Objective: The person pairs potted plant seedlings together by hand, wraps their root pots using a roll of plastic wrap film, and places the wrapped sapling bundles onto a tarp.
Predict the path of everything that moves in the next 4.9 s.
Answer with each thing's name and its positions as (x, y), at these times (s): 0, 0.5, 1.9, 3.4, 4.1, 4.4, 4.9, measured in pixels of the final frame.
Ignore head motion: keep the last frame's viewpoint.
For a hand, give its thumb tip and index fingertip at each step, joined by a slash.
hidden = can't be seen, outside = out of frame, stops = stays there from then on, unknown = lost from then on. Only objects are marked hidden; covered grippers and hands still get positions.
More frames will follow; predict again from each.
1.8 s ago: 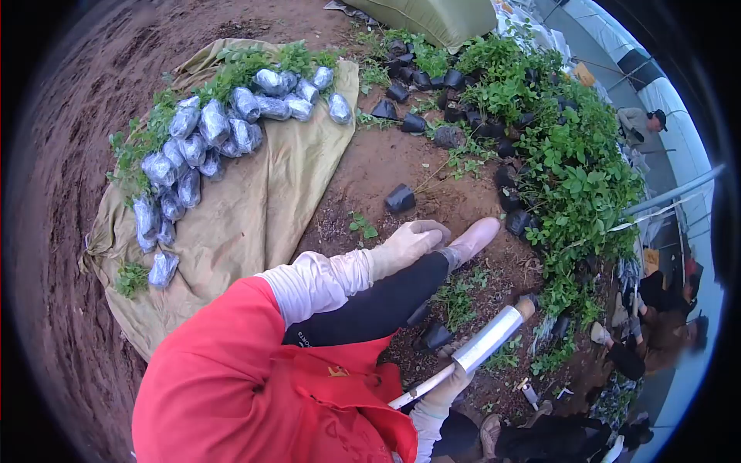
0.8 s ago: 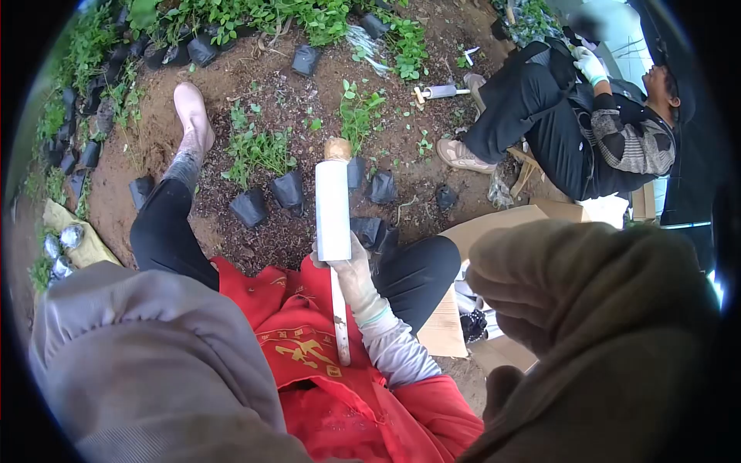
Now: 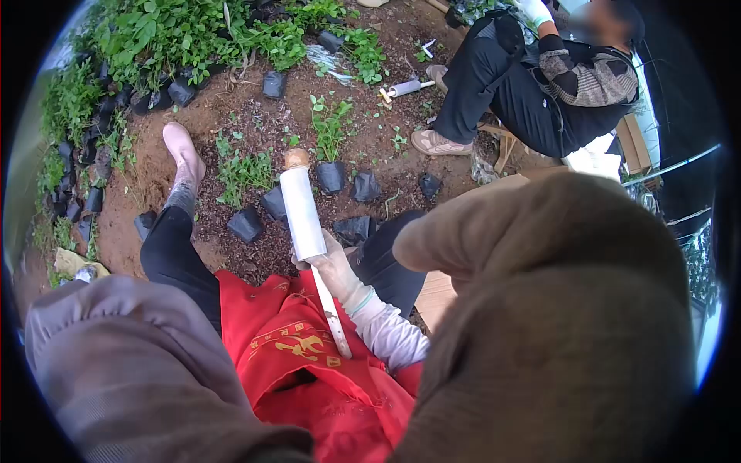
plastic wrap roll on a stick handle: (302, 214) (318, 214) (374, 224) (234, 199) (302, 185) (333, 205) (310, 211)
left hand: (308, 276)/(289, 256) (324, 292)/(303, 271) (342, 200)/(358, 203) (211, 244)/(221, 225) (242, 228)/(245, 224) (244, 220)/(246, 217) (259, 208)/(260, 208)
right hand: (306, 251)/(303, 236) (320, 254)/(313, 238) (361, 289)/(366, 248) (263, 252)/(252, 238) (308, 212)/(304, 219) (319, 219)/(316, 222) (285, 209)/(304, 189)

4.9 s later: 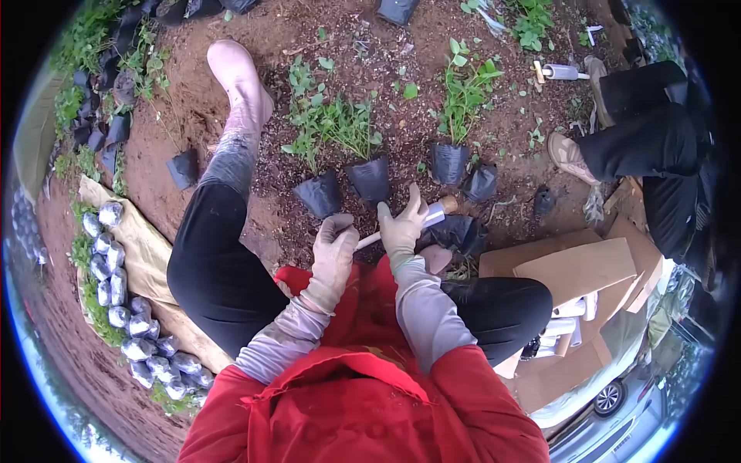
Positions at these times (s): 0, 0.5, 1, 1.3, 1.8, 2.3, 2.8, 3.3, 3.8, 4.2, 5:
bushy seedling in a black pot: (369, 178) (374, 187) (390, 196) (390, 196) (390, 196) (382, 188) (390, 212) (379, 436) (403, 460) (392, 456) (392, 423)
tall broad-leaved seedling in a black pot: (397, 9) (397, 9) (397, 9) outside (412, 163) (416, 202) (429, 222) (430, 329) (419, 395) (419, 412) (431, 400)
left hand: (353, 229)/(352, 221) (352, 212)/(343, 200) (304, 105)/(304, 62) (327, 111)/(324, 60) (334, 173)/(326, 162) (406, 198)/(378, 184) (399, 215)/(389, 179) (368, 436)/(334, 367) (402, 462)/(396, 419) (389, 461)/(397, 433) (398, 433)/(416, 386)
right hand: (382, 206)/(416, 185) (371, 192)/(387, 177) (413, 82)/(431, 71) outside (399, 171)/(425, 153) (405, 211)/(423, 195) (428, 249)/(436, 208) (418, 373)/(443, 327) (395, 425)/(464, 401) (394, 453)/(402, 403) (424, 433)/(430, 403)

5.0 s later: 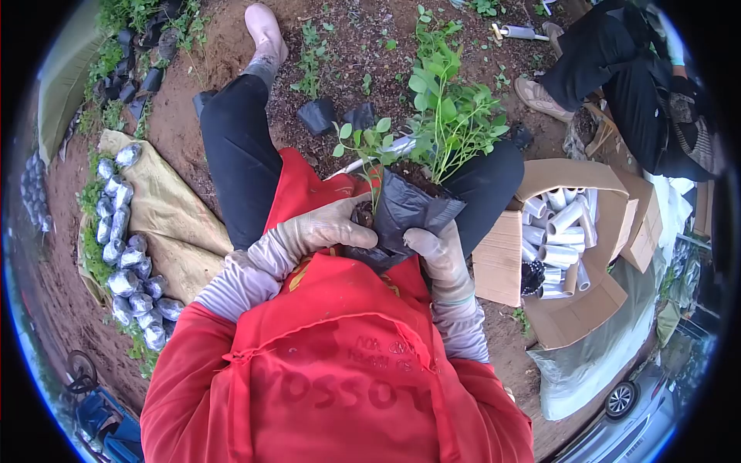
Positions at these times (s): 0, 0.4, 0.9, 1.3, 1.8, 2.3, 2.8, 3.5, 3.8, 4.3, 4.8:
plastic wrap roll on a stick handle: (396, 148) (396, 148) (396, 148) (397, 146) (398, 144) (399, 142) (402, 74) (336, 36) (332, 46) (417, 26) (414, 7)
bushy seedling in a black pot: (370, 245) (378, 244) (377, 239) (369, 235) (360, 126) (301, 36) (330, 59) (287, 98) (289, 114) (286, 113) (291, 132)
tall broad-leaved seedling in a black pot: (413, 212) (410, 214) (419, 207) (402, 213) (385, 81) (299, 23) (330, 32) (284, 28) (288, 34) (278, 37) (302, 40)
left hand: (376, 242)/(396, 199) (382, 241)/(404, 216) (379, 230)/(392, 199) (383, 253)/(395, 206) (383, 104)/(378, 99) (304, 35)/(301, 26) (338, 46)/(336, 39) (299, 56)/(294, 33) (304, 62)/(284, 29) (289, 64)/(285, 44) (298, 66)/(298, 30)
right hand: (407, 233)/(408, 188) (410, 230)/(414, 183) (405, 215)/(422, 186) (383, 217)/(411, 187) (412, 67)/(397, 59) (371, 151)/(390, 166) (393, 102)/(385, 108) (363, 97)/(342, 101) (348, 116)/(344, 100) (412, 91)/(421, 79) (350, 138)/(341, 115)

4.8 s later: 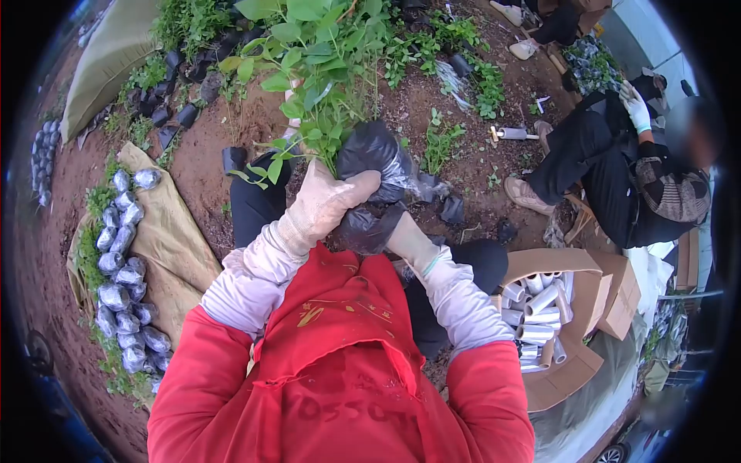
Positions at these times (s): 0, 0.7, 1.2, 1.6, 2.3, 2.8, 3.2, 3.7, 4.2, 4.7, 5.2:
plastic wrap roll on a stick handle: (447, 148) (448, 127) (396, 148) (398, 122) (448, 143) (341, 249) (417, 166) (384, 194) (442, 139) (439, 154) (428, 196)
bushy seedling in a black pot: (367, 223) (364, 196) (364, 192) (387, 227) (373, 234) (364, 210) (371, 237) (371, 222) (376, 201) (347, 184) (367, 184)
tall broad-leaved seedling in a black pot: (373, 156) (366, 129) (359, 126) (397, 157) (380, 164) (383, 151) (390, 170) (408, 163) (398, 168) (376, 162) (380, 132)
left hand: (371, 177)/(368, 145) (367, 153)/(373, 142) (356, 144)/(354, 137) (394, 176)/(397, 159) (355, 201)/(378, 180) (359, 176)/(387, 159) (367, 196)/(386, 180) (361, 142)/(379, 124) (356, 166)/(351, 133) (331, 121)/(345, 109) (320, 130)/(344, 114)
right hand: (370, 226)/(366, 206) (448, 181)/(440, 171) (387, 190)/(407, 174) (411, 179)/(410, 170) (462, 189)/(455, 178) (391, 269)/(389, 243) (418, 214)/(399, 202) (395, 219)/(419, 178) (457, 185)/(469, 171) (441, 206)/(445, 175) (402, 237)/(425, 192)

